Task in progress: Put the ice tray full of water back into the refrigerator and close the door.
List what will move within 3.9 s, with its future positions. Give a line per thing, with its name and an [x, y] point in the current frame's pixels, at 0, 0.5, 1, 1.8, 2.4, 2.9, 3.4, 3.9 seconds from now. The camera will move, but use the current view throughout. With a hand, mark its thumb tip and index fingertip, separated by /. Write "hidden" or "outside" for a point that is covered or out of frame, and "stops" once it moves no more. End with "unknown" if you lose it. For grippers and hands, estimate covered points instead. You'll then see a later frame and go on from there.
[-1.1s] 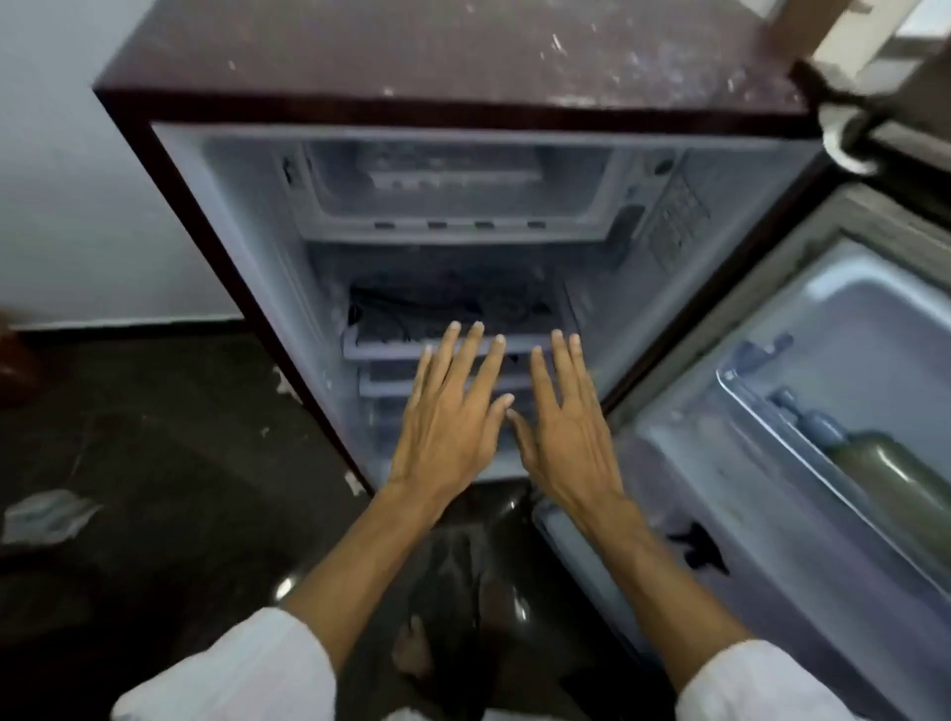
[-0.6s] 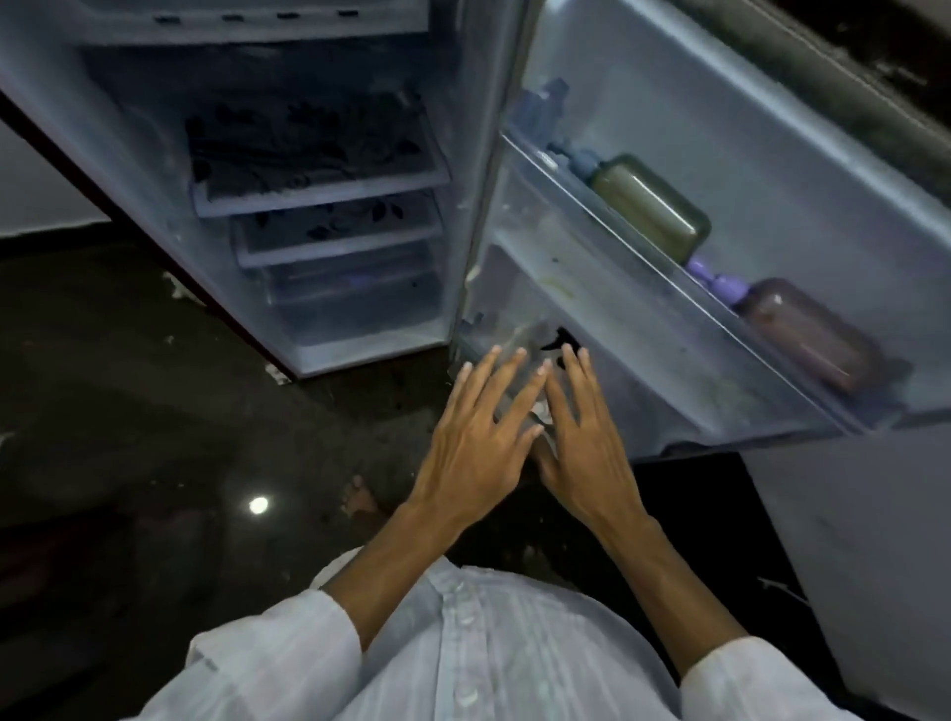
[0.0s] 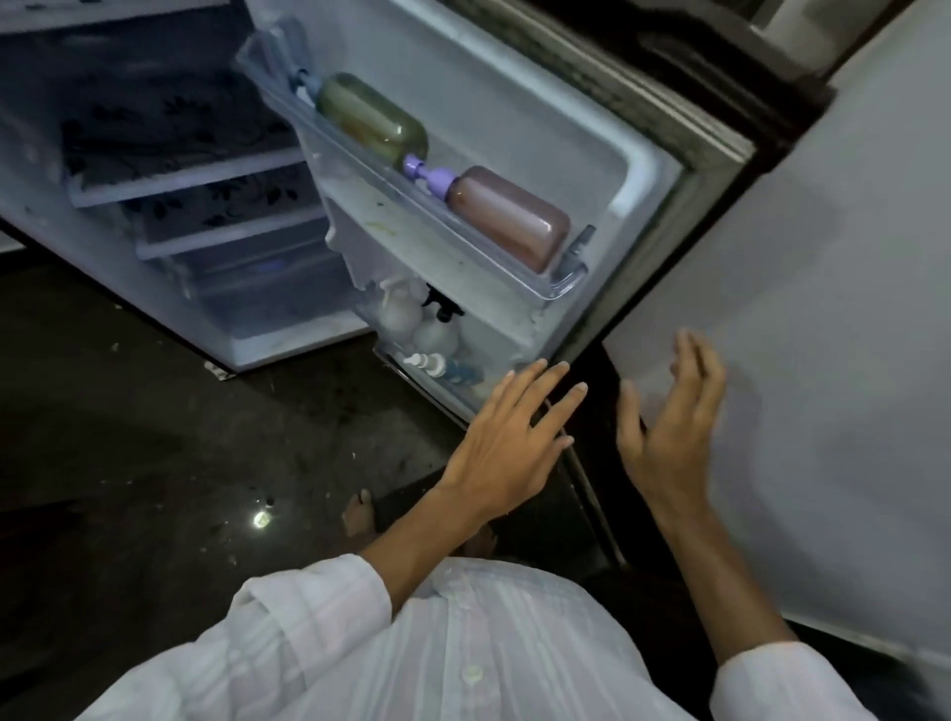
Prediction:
maroon refrigerator door: [498, 208] [471, 186] [436, 200] [314, 232] [215, 209] [214, 152] [204, 118] [212, 102]
left hand: [564, 434]/[574, 382] [586, 425]/[596, 371] [613, 425]/[602, 368] [502, 428]/[471, 384] [273, 428]/[249, 406] [36, 394]/[18, 371] outside outside
right hand: [632, 382]/[680, 335] [613, 351]/[658, 282] [646, 333]/[656, 292] [492, 360]/[476, 312] [242, 414]/[216, 384] outside outside outside

